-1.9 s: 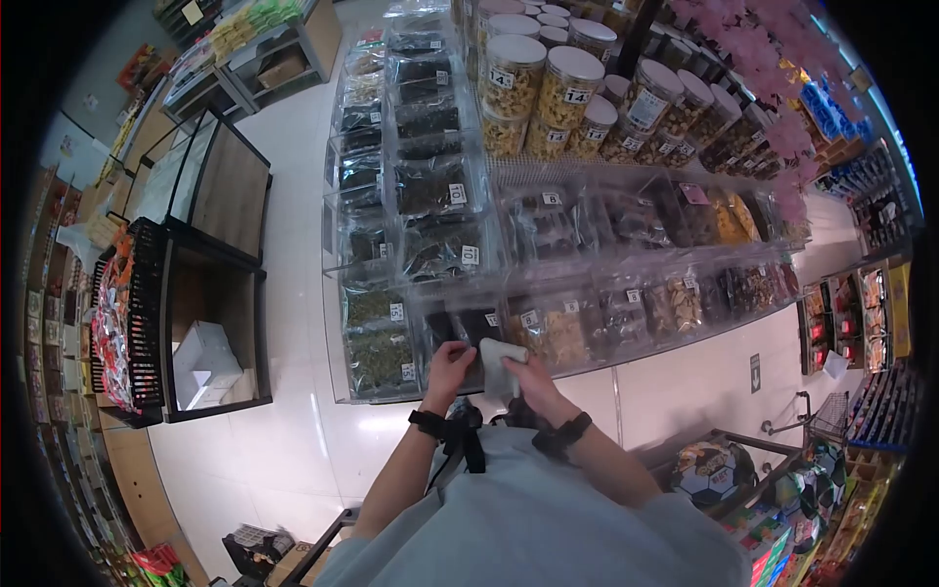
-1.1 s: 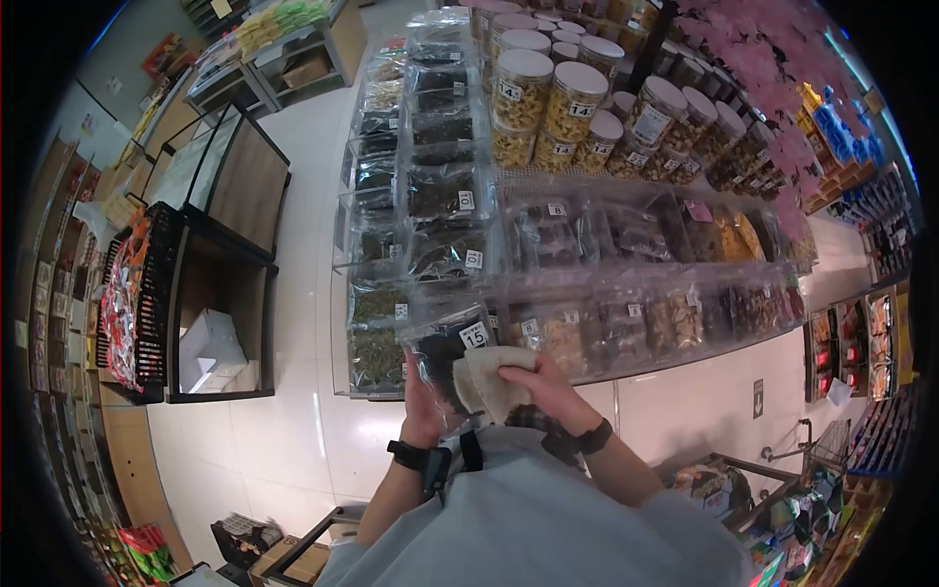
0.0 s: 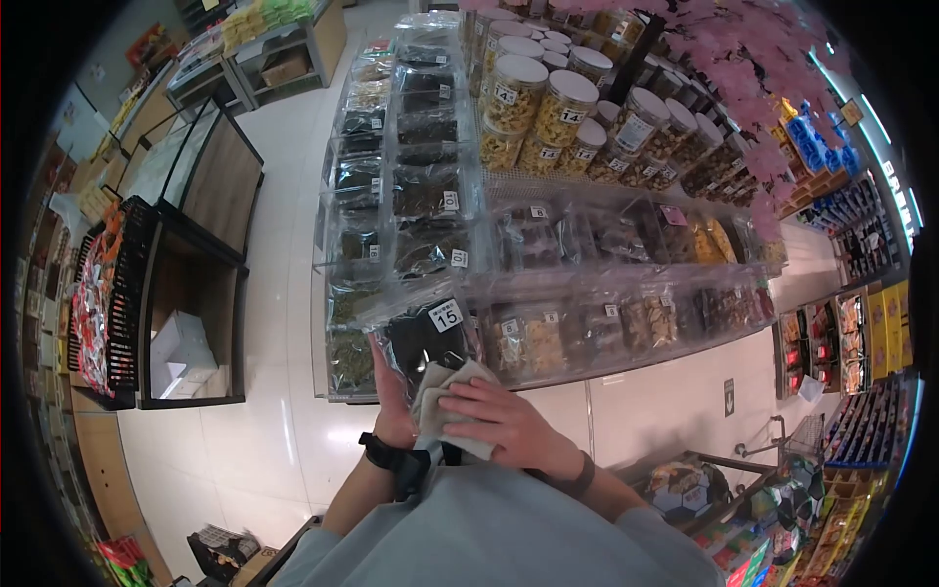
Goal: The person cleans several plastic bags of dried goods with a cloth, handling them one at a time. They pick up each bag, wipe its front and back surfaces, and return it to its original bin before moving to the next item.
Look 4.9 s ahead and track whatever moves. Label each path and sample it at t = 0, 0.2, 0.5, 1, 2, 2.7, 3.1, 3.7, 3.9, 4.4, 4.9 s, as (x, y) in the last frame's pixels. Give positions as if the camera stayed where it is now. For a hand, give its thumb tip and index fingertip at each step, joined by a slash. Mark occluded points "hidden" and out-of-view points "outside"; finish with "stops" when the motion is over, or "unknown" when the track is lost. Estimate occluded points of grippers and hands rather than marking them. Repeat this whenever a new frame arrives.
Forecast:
pale folded cloth: (452, 406) (481, 377) (484, 367) (460, 406) (464, 360) (471, 422) (501, 382) (546, 338) (509, 376) (481, 421) (501, 358)
clear bag of black dried goods: (423, 338) (427, 333) (426, 339) (456, 354) (473, 389) (478, 387) (466, 374) (478, 360) (462, 350) stops
left hand: (374, 331)/(445, 318) (381, 333)/(450, 316) (383, 350)/(452, 325) (408, 368)/(459, 346) (432, 359)/(492, 353) (437, 359)/(489, 353) (409, 343)/(475, 341) (431, 347)/(474, 332) (421, 345)/(466, 327) (404, 346)/(459, 327) (422, 346)/(481, 336)
right hand: (485, 431)/(455, 418) (496, 415)/(466, 398) (499, 407)/(472, 387) (493, 422)/(463, 410) (508, 377)/(473, 355) (514, 429)/(468, 428) (508, 410)/(501, 371) (555, 354)/(551, 327) (530, 404)/(514, 374) (520, 436)/(485, 424) (523, 399)/(493, 371)

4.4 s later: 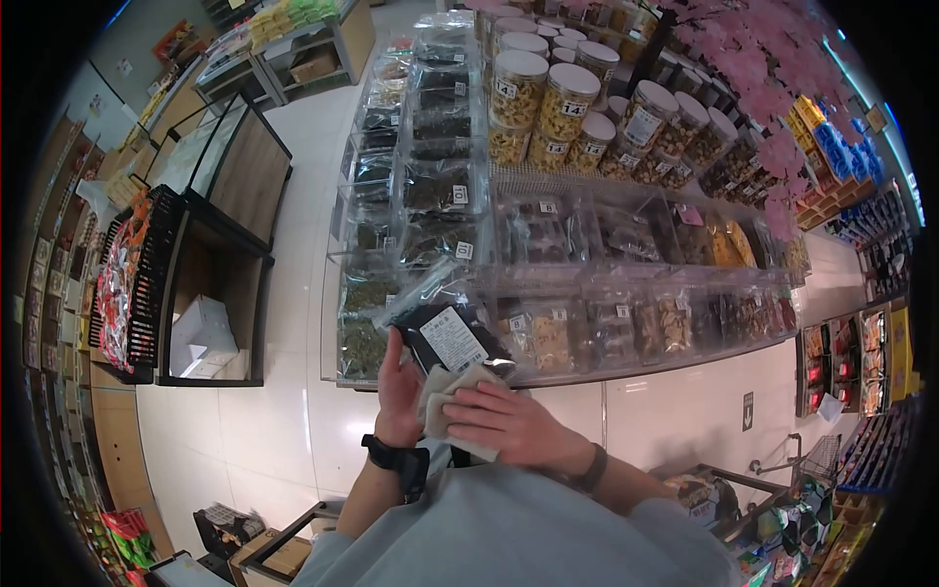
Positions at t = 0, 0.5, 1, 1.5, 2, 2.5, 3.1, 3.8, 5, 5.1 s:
pale folded cloth: (459, 408) (484, 346) (487, 331) (440, 364) (482, 340) (453, 350) (480, 359) (481, 338) (331, 383) (325, 386)
clear bag of black dried goods: (445, 335) (443, 334) (457, 345) (474, 336) (436, 344) (424, 339) (441, 352) (449, 329) (419, 339) (419, 339)
left hand: (392, 329)/(447, 314) (407, 329)/(466, 323) (456, 366)/(475, 345) (471, 398)/(478, 365) (402, 361)/(421, 314) (407, 344)/(418, 335) (419, 367)/(416, 347) (442, 359)/(424, 331) (308, 353)/(325, 339) (310, 359)/(326, 346)
right hand: (500, 428)/(462, 410) (506, 390)/(474, 358) (497, 371)/(477, 325) (484, 389)/(439, 365) (493, 363)/(475, 332) (457, 348)/(450, 334) (473, 362)/(476, 346) (491, 346)/(486, 331) (332, 385)/(341, 375) (327, 388)/(336, 378)

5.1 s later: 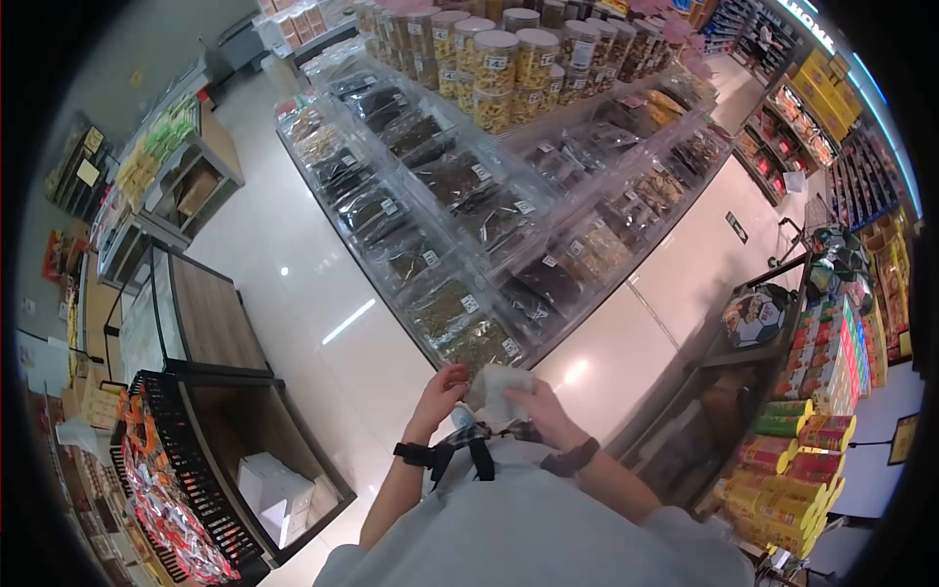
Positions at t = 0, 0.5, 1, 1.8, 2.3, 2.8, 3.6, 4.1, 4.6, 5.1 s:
pale folded cloth: (502, 393) (516, 393) (477, 359) (478, 376) (454, 383) (419, 368) (412, 336) (416, 337) (468, 335) (418, 321)
clear bag of green dried leaves: (481, 346) (481, 346) (490, 346) (492, 337) (465, 328) (452, 305) (450, 289) (449, 282) (454, 296) (461, 314)
left hand: (465, 385)/(465, 366) (482, 361)/(480, 343) (466, 341)/(471, 328) (470, 330)/(472, 330) (433, 291)/(454, 309) (407, 293)/(456, 300) (402, 266)/(454, 294) (412, 268)/(466, 303) (418, 268)/(469, 305) (437, 293)/(475, 320)
right hand: (509, 390)/(504, 380) (529, 387)/(522, 380) (482, 354)/(481, 350) (492, 377)/(498, 369) (464, 388)/(474, 370) (417, 390)/(424, 360) (402, 370)/(394, 333) (395, 370)/(396, 336) (450, 364)/(463, 329) (416, 359)/(405, 319)

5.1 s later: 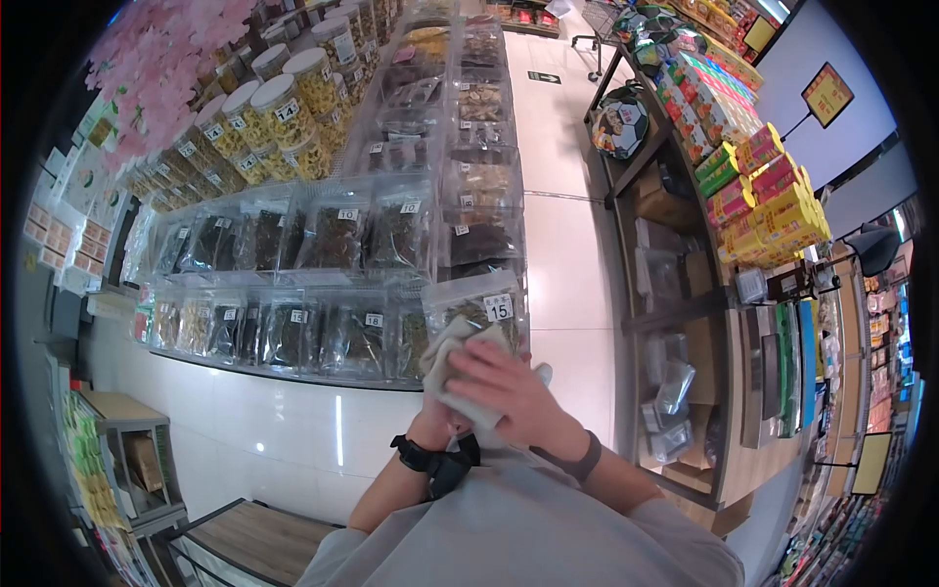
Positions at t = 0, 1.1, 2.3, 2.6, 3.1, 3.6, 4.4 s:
pale folded cloth: (461, 371) (492, 319) (555, 332) (485, 360) (471, 373) (494, 347) (497, 318)
clear bag of green dried leaves: (472, 332) (473, 355) (457, 333) (450, 304) (456, 303) (463, 311) (463, 338)
left hand: (444, 335)/(486, 324) (433, 336)/(488, 332) (417, 335)/(452, 321) (403, 321)/(455, 304) (414, 330)/(472, 323) (424, 336)/(480, 324) (487, 402)/(497, 369)
right hand: (489, 398)/(453, 381) (506, 358)/(480, 320) (555, 346)/(553, 314) (500, 398)/(469, 362) (495, 406)/(461, 383) (496, 388)/(476, 355) (512, 362)/(492, 315)

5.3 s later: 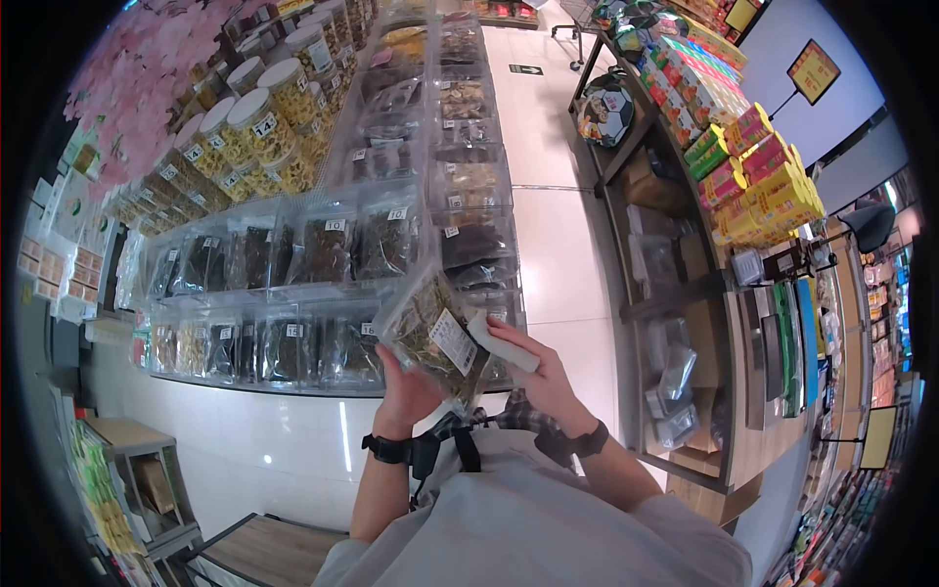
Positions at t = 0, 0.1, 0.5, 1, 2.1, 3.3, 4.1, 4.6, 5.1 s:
pale folded cloth: (502, 343) (496, 344) (511, 368) (528, 349) (440, 350) (465, 341) (414, 380) (389, 392) (430, 337)
clear bag of green dried leaves: (436, 335) (444, 333) (463, 345) (473, 343) stops
clear bag of green dried leaves: (407, 352) (407, 352) (407, 352) (407, 352) (428, 339) (397, 357) (397, 344) (402, 341) (411, 361)
left hand: (407, 357)/(452, 331) (426, 344)/(450, 328) (461, 363)/(447, 347) (457, 361)/(448, 337) (418, 355)/(415, 336) (373, 349)/(404, 344) (389, 415)/(362, 338) (346, 354)/(401, 343) (418, 413)/(426, 392)
right hand: (505, 363)/(487, 331) (500, 365)/(485, 333) (501, 365)/(487, 353) (534, 343)/(522, 335) (443, 345)/(441, 340) (457, 359)/(463, 330) (424, 427)/(397, 391) (422, 418)/(385, 387) (440, 386)/(410, 350)

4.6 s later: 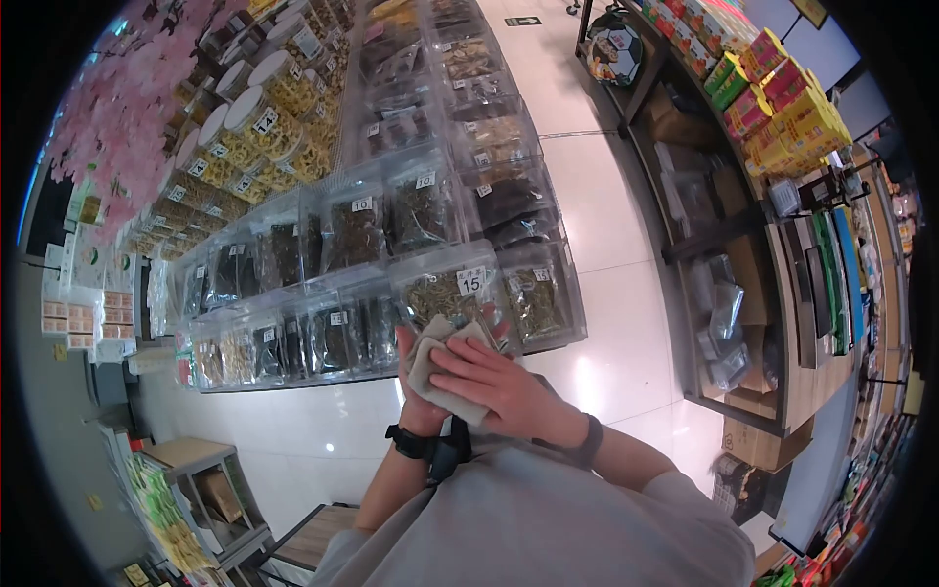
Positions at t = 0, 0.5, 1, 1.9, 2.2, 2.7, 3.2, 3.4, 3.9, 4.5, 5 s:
pale folded cloth: (448, 368) (483, 303) (440, 355) (500, 331) (528, 315) (461, 360) (442, 363) (462, 323) (424, 374) (442, 345) (503, 326)
clear bag of green dried leaves: (452, 311) (463, 331) (474, 313) (451, 322) (448, 325) (424, 314) (430, 312) (442, 331) (445, 315) (460, 332) (449, 339)
left hand: (396, 335)/(452, 314) (479, 385)/(485, 361) (469, 385)/(477, 355) (442, 341)/(445, 308) (422, 339)/(438, 318) (383, 325)/(439, 311) (402, 337)/(443, 323) (414, 336)/(451, 322) (452, 388)/(448, 341) (443, 390)/(462, 346) (409, 340)/(458, 324)
right hand: (486, 391)/(444, 364) (501, 354)/(465, 320) (485, 371)/(437, 351) (487, 347)/(473, 326) (526, 332)/(519, 303) (482, 401)/(446, 380) (471, 385)/(431, 373) (479, 360)/(447, 331) (470, 390)/(421, 377) (480, 370)/(434, 344) (509, 344)/(490, 313)

